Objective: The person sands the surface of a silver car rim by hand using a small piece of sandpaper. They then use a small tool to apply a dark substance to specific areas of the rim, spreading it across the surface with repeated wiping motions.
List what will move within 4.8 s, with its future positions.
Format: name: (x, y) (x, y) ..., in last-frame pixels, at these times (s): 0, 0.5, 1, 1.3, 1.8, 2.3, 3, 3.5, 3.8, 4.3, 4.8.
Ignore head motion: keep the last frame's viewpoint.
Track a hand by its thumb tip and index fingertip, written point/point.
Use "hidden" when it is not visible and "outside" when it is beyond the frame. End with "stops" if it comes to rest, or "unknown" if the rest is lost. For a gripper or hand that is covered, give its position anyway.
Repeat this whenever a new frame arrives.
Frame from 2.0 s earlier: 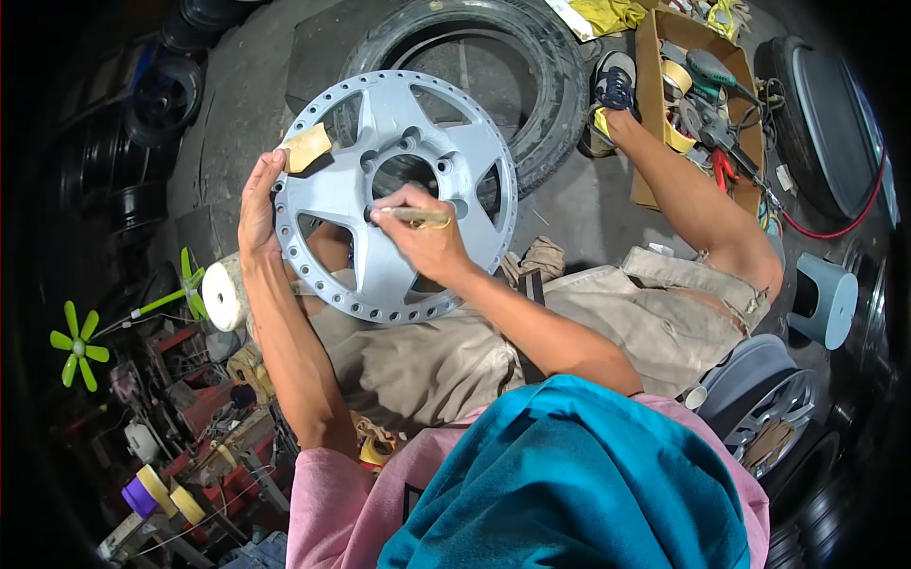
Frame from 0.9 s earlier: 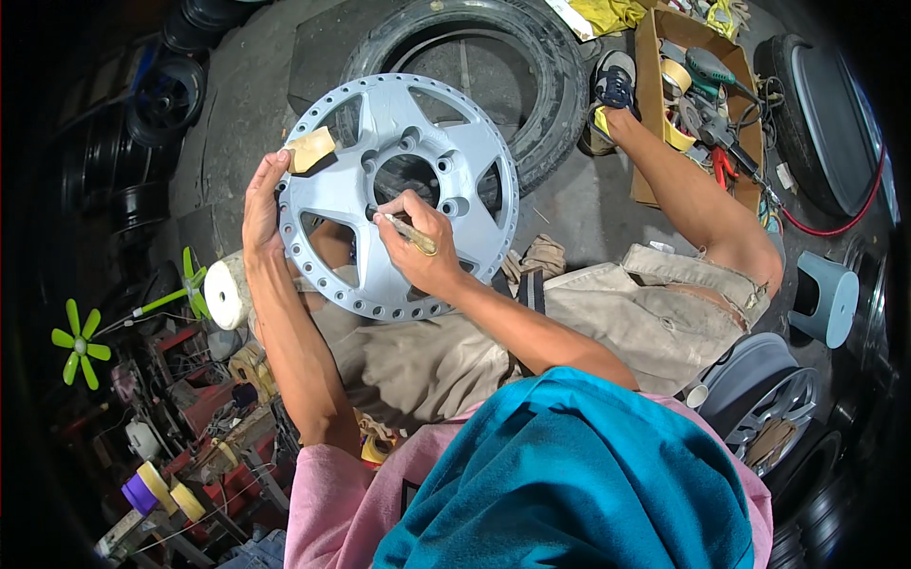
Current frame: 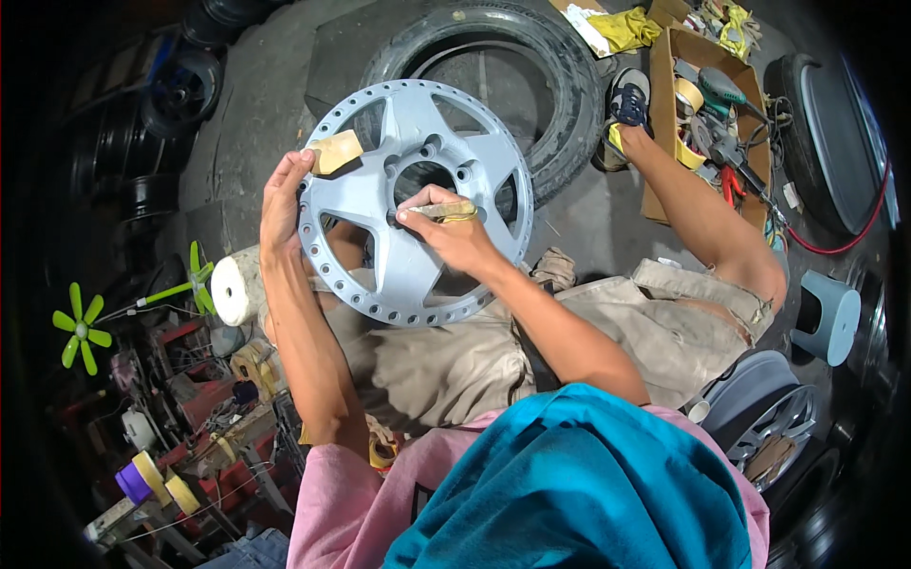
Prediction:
flat yellowish putty spreader: (336, 151) (348, 141) stops
small tool with yellowish handle: (441, 211) (467, 186) (461, 183) (457, 189) (490, 183) (488, 243) (481, 250) (481, 236) stops
left hand: (307, 154)/(311, 159) (316, 140)/(318, 148) (319, 146)/(317, 155) (317, 146)/(314, 156) (319, 142)/(318, 151) stops
right hand: (402, 215)/(406, 214) (425, 202)/(429, 196) (423, 205)/(423, 204) (418, 207)/(417, 205) (444, 195)/(445, 191) (456, 240)/(461, 234) (455, 242)/(457, 235) (443, 242)/(449, 242) (443, 235)/(447, 234) (445, 234)/(451, 232) (450, 244)/(456, 240)

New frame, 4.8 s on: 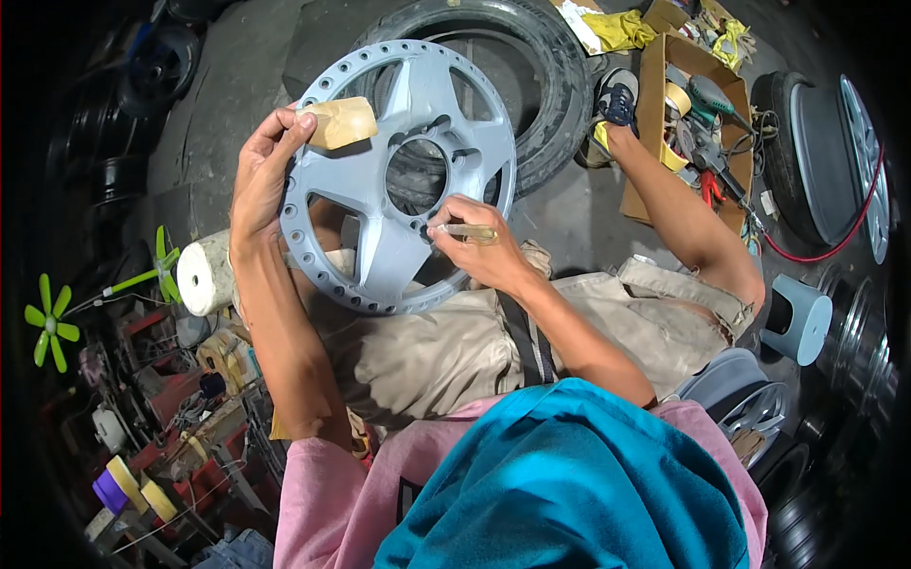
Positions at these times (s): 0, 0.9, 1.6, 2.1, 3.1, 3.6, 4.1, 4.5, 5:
flat yellowish putty spreader: (342, 122) (360, 115) (360, 115) (363, 116) (349, 121) (332, 126) (340, 127) (350, 115) (357, 106)
small tool with yellowish handle: (465, 230) (503, 214) (499, 228) (505, 214) (535, 201) (462, 239) (463, 241) (518, 169) (515, 165)
left hand: (309, 118)/(303, 133) (331, 106)/(317, 125) (330, 106)/(319, 124) (333, 106)/(323, 123) (322, 118)/(312, 131) (300, 121)/(295, 135) (307, 120)/(302, 135) (318, 106)/(310, 121) (325, 97)/(315, 113)
right hand: (433, 234)/(439, 230) (483, 209)/(490, 204) (478, 215)/(484, 211) (472, 211)/(481, 211) (500, 194)/(502, 193) (440, 237)/(445, 232) (446, 240)/(451, 231) (497, 165)/(499, 162) (493, 158)/(495, 157)

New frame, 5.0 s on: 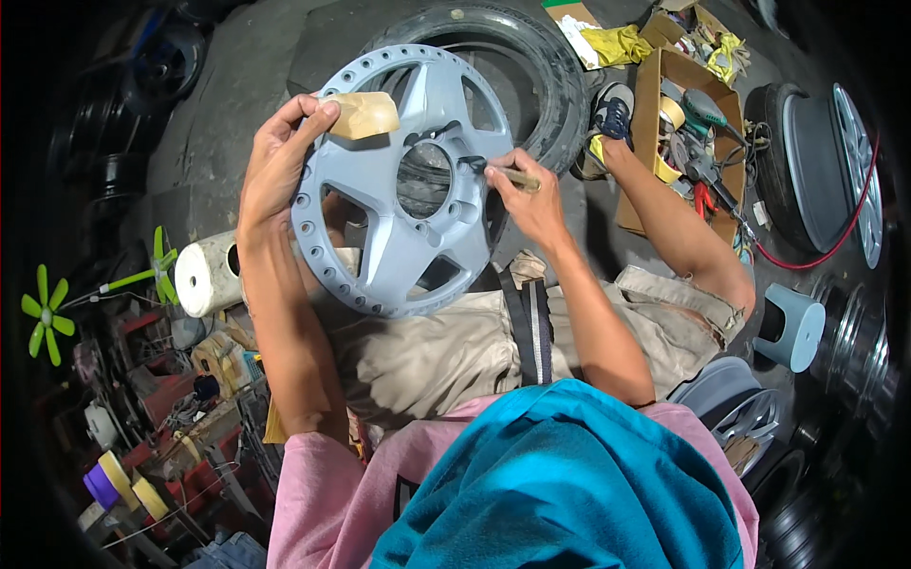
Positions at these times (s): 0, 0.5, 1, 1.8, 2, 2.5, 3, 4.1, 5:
silver five-spoke car rim face: (404, 179) (398, 181) (400, 181) (433, 172) (457, 182) (440, 138) (432, 145) (464, 128) (428, 168)
flat yellowish putty spreader: (363, 114) (371, 101) (381, 96) (495, 88) (551, 71) (579, 192) (487, 208) hidden (539, 256)
small tool with yellowish handle: (511, 175) (493, 139) (502, 120) hidden hidden hidden hidden hidden hidden
left hand: (334, 104)/(323, 119) (341, 88)/(333, 106) (349, 85)/(342, 102) (480, 71)/(459, 72) (532, 73)/(518, 56) (455, 36)/(445, 15) (460, 59)/(464, 23) (479, 43)/(467, 17) (382, 96)/(365, 107)
right hand: (490, 168)/(492, 168) (467, 131)/(471, 126) (474, 122)/(478, 120) (574, 89)/(521, 110) (544, 71)/(513, 73) (564, 193)/(569, 203) (493, 229)/(479, 203) (514, 249)/(504, 212) (739, 248)/(748, 230)

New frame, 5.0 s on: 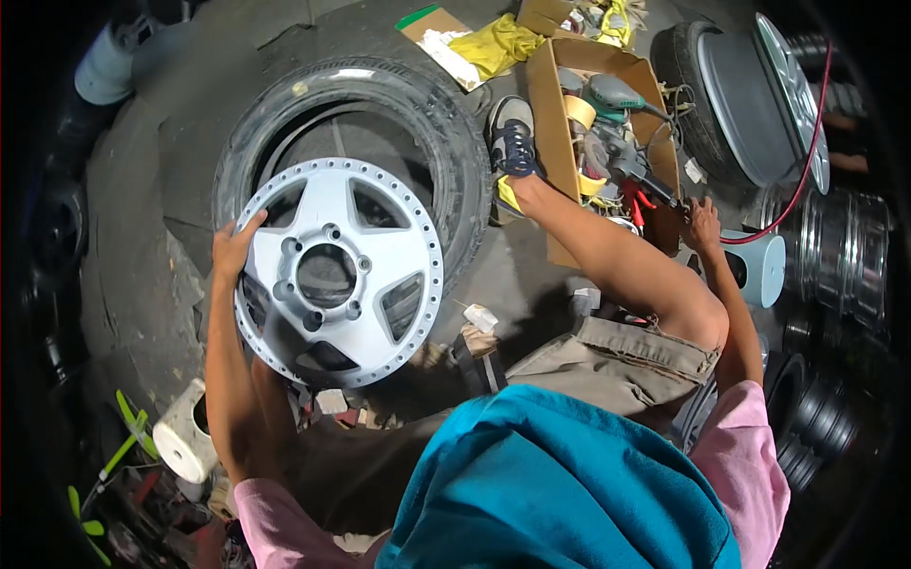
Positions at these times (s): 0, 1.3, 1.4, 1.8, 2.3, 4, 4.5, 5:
silver five-spoke car rim face: (336, 272) (469, 369) (468, 365) (448, 392) (446, 453) (296, 423) (302, 418) (298, 442)
flat yellowish putty spreader: (481, 317) hidden hidden hidden hidden hidden (389, 423) (355, 385)
left hand: (257, 219)/(246, 230) (466, 407)/(451, 395) (464, 413)/(452, 400) (482, 404)/(469, 386) (419, 476)/(401, 468) (194, 386)/(216, 380) (217, 364)/(227, 334) (247, 406)/(241, 353)
right hand: (681, 218)/(686, 196) (522, 334)/(526, 297) (521, 339)/(525, 304) (494, 362)/(500, 346) (421, 452)/(415, 443) (447, 298)/(455, 284) (405, 382)/(383, 356) (412, 356)/(367, 346)

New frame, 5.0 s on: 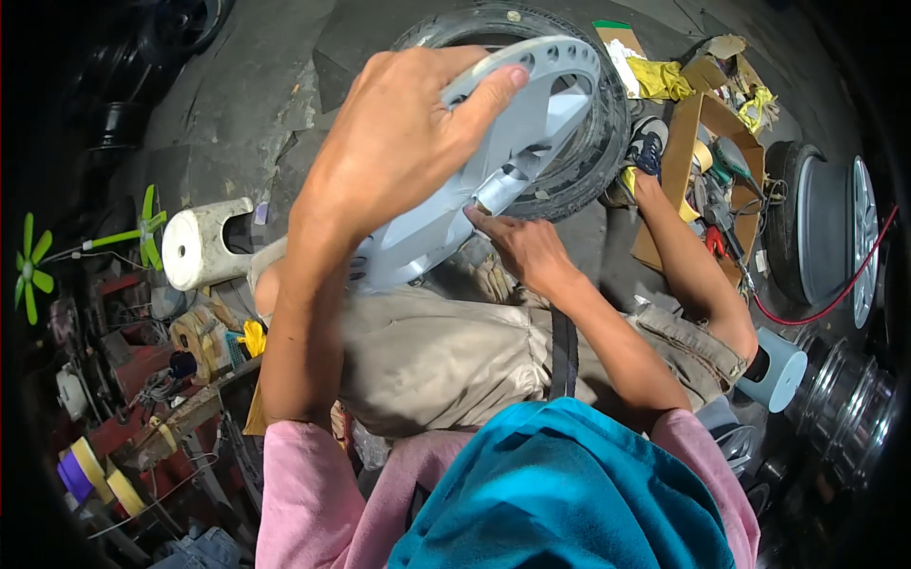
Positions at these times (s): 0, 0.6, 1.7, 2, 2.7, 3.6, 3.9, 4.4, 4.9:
silver five-spoke car rim face: (470, 171) (455, 180) (465, 167) (467, 168) (472, 171) (468, 166) (476, 157) (480, 162) (486, 161)
flat yellowish putty spreader: (478, 215) (493, 235) (484, 194) (489, 193) (484, 213) (454, 220) (451, 220) (456, 232) (453, 226)
left hand: (521, 78)/(484, 81) (510, 77)/(472, 77) (524, 37)/(495, 51) (528, 37)/(500, 46) (526, 48)/(498, 52) (515, 52)/(476, 58) (488, 48)/(454, 68) (499, 47)/(461, 64) (509, 53)/(470, 64)
right hand: (509, 245)/(479, 214) (499, 257)/(489, 229) (517, 227)/(479, 194) (516, 226)/(479, 197) (504, 232)/(496, 212) (458, 246)/(449, 219) (453, 253)/(448, 225) (476, 225)/(456, 250) (458, 226)/(436, 247)

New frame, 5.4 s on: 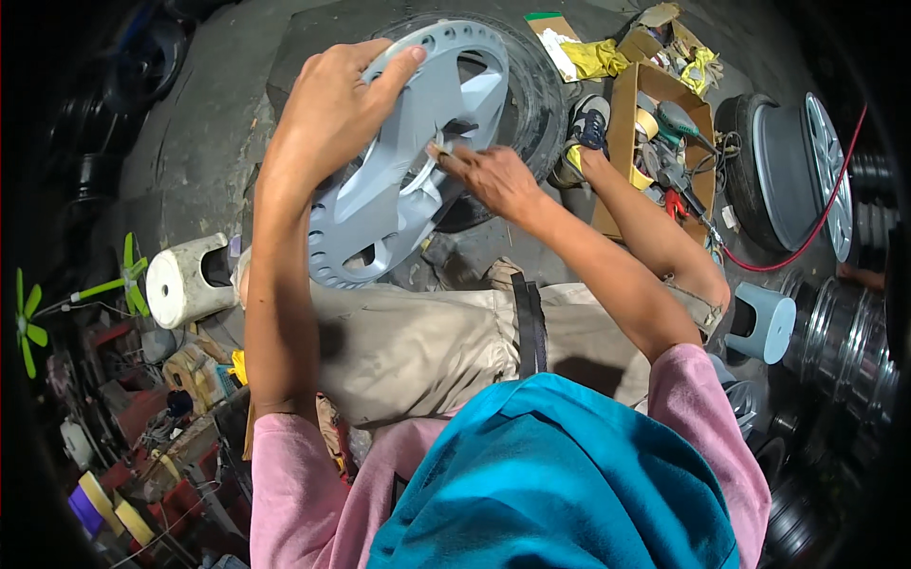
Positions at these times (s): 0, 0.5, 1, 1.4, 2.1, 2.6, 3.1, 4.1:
silver five-spoke car rim face: (408, 154) (406, 158) (395, 154) (401, 153) (392, 158) (392, 157) (413, 164) (442, 174)
flat yellowish putty spreader: (443, 151) (423, 195) (430, 212) (455, 162) (440, 210) hidden hidden hidden
left hand: (420, 52)/(400, 65) (436, 51)/(408, 63) (411, 47)/(387, 62) (417, 49)/(395, 60) (402, 56)/(381, 78) (401, 52)/(381, 54) (492, 82)/(467, 90) (567, 98)/(560, 83)
right hand: (461, 173)/(431, 147) (431, 197)/(418, 191) (442, 217)/(431, 199) (459, 186)/(445, 171) (456, 205)/(449, 202) (449, 179)/(447, 183) (553, 186)/(549, 169) (559, 224)/(565, 207)

